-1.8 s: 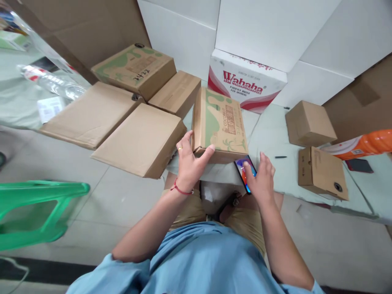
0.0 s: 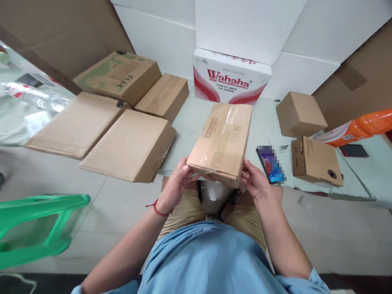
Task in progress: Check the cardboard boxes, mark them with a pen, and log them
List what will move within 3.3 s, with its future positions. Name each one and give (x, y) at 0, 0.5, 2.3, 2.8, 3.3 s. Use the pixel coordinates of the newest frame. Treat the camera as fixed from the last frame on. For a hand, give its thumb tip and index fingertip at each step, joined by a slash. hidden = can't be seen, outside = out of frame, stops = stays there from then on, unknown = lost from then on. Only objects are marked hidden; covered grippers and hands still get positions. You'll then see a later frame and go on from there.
green-printed coconut cardboard box: (222, 143) (219, 148) (229, 172) (216, 184) (218, 173)
left hand: (189, 163)/(199, 161) (187, 172)/(188, 159) unknown
right hand: (245, 158)/(243, 164) (249, 172)/(243, 165) (255, 199)/(260, 188) (254, 226)/(281, 198) (271, 184)/(268, 159)

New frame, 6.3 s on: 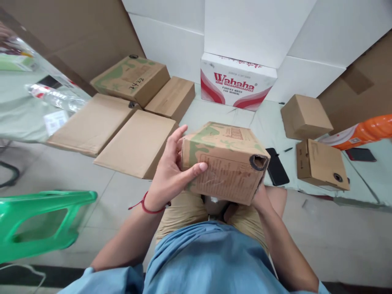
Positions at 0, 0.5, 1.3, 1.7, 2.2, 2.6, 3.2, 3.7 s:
green-printed coconut cardboard box: (224, 162) (237, 154) stops
black pen: (288, 149) (288, 149) (305, 158) (330, 170) (312, 174) (307, 172) (316, 177) (308, 170)
left hand: (208, 166)/(188, 127) (220, 175)/(249, 154) (217, 169)/(250, 150) (219, 170)/(250, 150) (220, 171)/(252, 150) stops

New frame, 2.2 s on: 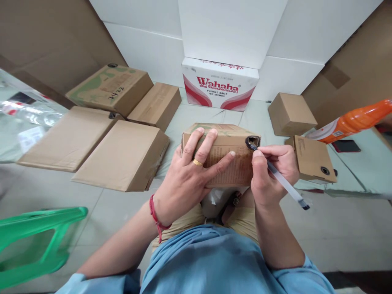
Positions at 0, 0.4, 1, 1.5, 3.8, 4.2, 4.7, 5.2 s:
black smartphone: (264, 166) (264, 166) (264, 166) (264, 166) (264, 166) (264, 162) (264, 169) (291, 179)
left hand: (205, 176)/(233, 154) (206, 175)/(233, 155) (207, 175)/(233, 154) (207, 177)/(233, 156) (205, 174)/(224, 152) (211, 177)/(233, 153) (212, 175)/(233, 151) (214, 178)/(235, 151)

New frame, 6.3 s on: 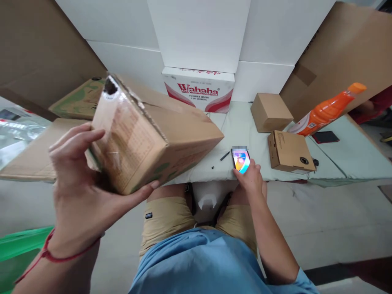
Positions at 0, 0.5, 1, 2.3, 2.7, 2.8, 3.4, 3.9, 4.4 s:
green-printed coconut cardboard box: hidden (177, 188) (251, 146) (246, 111) stops
plain taped cardboard box: (95, 163) (95, 163) (95, 163) (95, 163) (126, 160) (130, 161) (175, 170) (184, 171) (169, 179)
right hand: (235, 169)/(249, 161) (243, 203)/(242, 171) (283, 174)/(268, 161) (194, 167)/(196, 168) (170, 164)/(174, 160) (174, 171)/(176, 168) (209, 187)/(207, 187) (213, 199)/(211, 192) (205, 223)/(195, 198)

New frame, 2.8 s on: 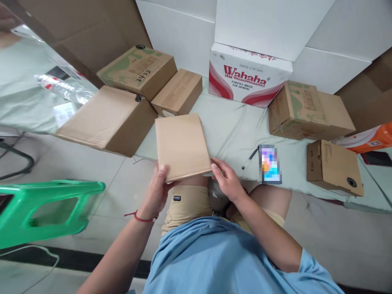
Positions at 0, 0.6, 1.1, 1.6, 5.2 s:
plain taped cardboard box: (183, 148) (233, 170) (244, 174) (232, 181) (239, 186)
left hand: (165, 163)/(172, 157) (226, 202)/(221, 170) (207, 207)/(209, 174) (191, 182)/(204, 179) (205, 200)/(206, 179)
right hand: (214, 164)/(210, 159) (245, 188)/(239, 186) (250, 202)/(246, 193) (248, 228)/(251, 205) (216, 222)/(208, 200)

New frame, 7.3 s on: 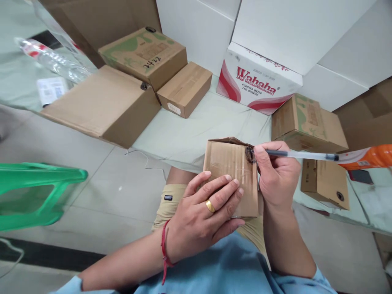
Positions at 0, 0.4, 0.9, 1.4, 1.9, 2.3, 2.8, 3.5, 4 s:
black smartphone: (269, 172) (269, 172) (269, 172) (269, 172) (268, 167) (269, 169) (284, 179) (283, 182) (260, 166)
black pen: (297, 154) (296, 152) (322, 166) hidden hidden hidden hidden (242, 163) (242, 163)
plain taped cardboard box: (232, 178) (231, 178) (230, 177) (231, 175) (236, 168) (235, 169) (230, 166) (214, 161) (192, 153)
left hand: (244, 219)/(244, 193) (244, 220)/(243, 194) (244, 218)/(243, 192) (242, 211)/(243, 189) (246, 201)/(248, 182) (246, 204)/(248, 183) (243, 200)/(250, 184) (198, 186)/(211, 175) (188, 176)/(170, 154)
right hand: (257, 145)/(256, 153) (254, 147)/(253, 155) (281, 149)/(277, 155) (244, 164)/(245, 167) (259, 173)/(273, 173) (261, 173)/(274, 173) (249, 190)/(285, 172) (259, 184)/(287, 173) (251, 169)/(266, 170)

